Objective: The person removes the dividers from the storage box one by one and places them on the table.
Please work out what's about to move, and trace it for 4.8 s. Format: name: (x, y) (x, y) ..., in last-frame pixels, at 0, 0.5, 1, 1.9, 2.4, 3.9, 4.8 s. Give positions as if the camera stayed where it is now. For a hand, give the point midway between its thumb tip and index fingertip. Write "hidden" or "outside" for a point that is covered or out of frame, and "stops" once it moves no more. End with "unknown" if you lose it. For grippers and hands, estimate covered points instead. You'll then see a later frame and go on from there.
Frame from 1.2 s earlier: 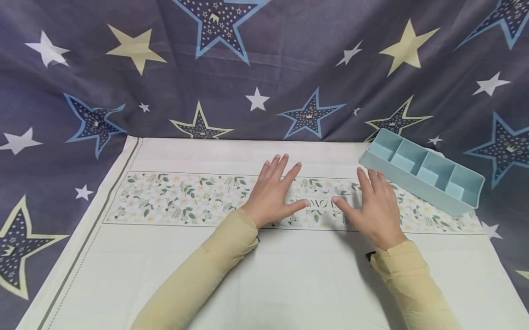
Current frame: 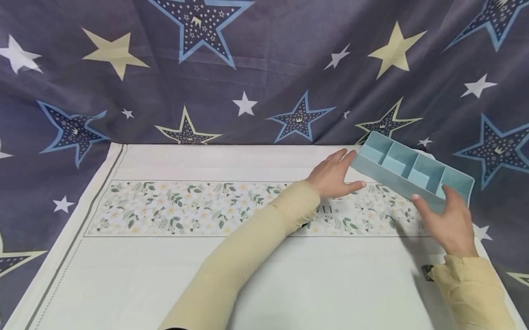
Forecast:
light blue storage box: (413, 174) (413, 174) (415, 173) (414, 174) (413, 176) (409, 181) (400, 182)
left hand: (351, 167) (363, 165) (363, 156) (359, 154) (355, 159) (349, 165) (340, 168)
right hand: (423, 190) (454, 199) (465, 203) (454, 201) (459, 206) (453, 209) (446, 209)

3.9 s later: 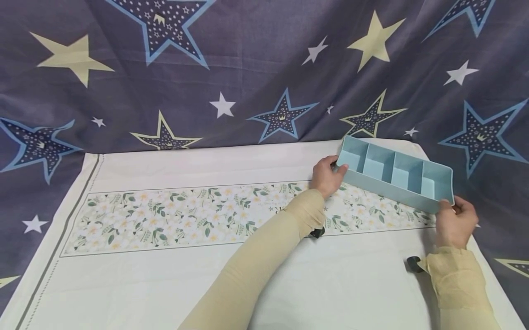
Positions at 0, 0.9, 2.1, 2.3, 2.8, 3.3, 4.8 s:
light blue storage box: (395, 175) (386, 176) (368, 178) (364, 177) (356, 178) (350, 177) (331, 176)
left hand: (335, 161) (325, 165) (308, 171) (305, 172) (296, 174) (289, 175) (271, 176)
right hand: (439, 200) (433, 200) (415, 196) (412, 195) (404, 194) (397, 190) (378, 187)

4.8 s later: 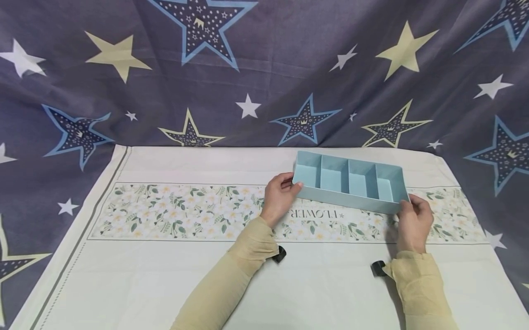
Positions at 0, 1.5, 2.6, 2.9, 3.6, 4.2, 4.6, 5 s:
light blue storage box: (350, 182) (327, 179) (309, 177) (306, 177) (297, 178) (290, 181) (286, 181) (282, 182)
left hand: (291, 178) (269, 179) (251, 179) (247, 179) (239, 182) (230, 185) (226, 185) (223, 187)
right hand: (398, 197) (374, 190) (356, 186) (352, 186) (344, 187) (337, 188) (333, 188) (329, 190)

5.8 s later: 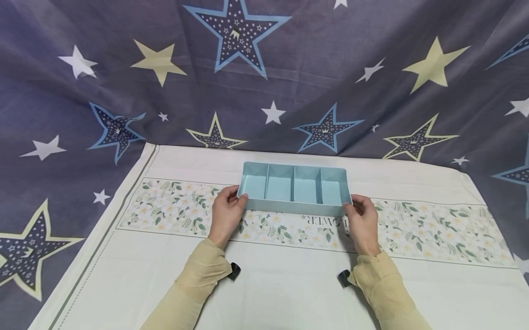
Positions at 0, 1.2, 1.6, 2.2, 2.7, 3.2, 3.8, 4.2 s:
right hand: (341, 199) (336, 199) (337, 199) (337, 198) (339, 195) (331, 189) (320, 184) (315, 185)

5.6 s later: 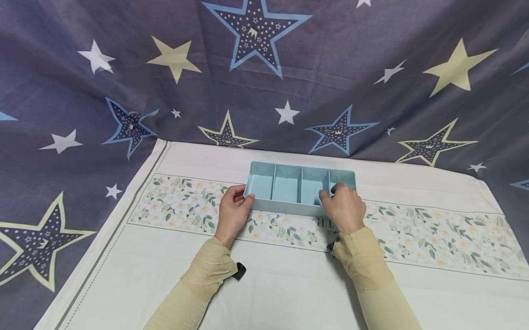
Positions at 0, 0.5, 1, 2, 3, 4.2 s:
right hand: (321, 191) (321, 191) (321, 191) (322, 192) (326, 187) (327, 181)

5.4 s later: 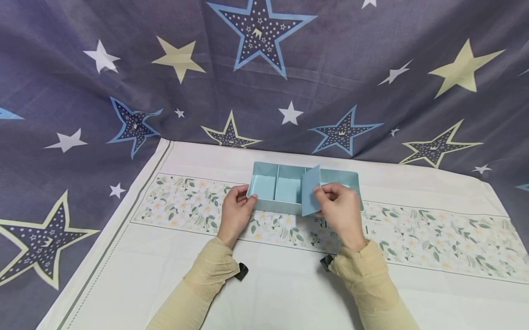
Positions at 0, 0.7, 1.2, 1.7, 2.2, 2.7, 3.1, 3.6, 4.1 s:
light blue divider panel: (312, 191) (299, 202) (289, 214) (280, 226) (272, 236) (269, 239) (267, 238) stops
right hand: (308, 190) (295, 205) (284, 218) (276, 230) (269, 239) (266, 241) (264, 239) (265, 238) (267, 243)

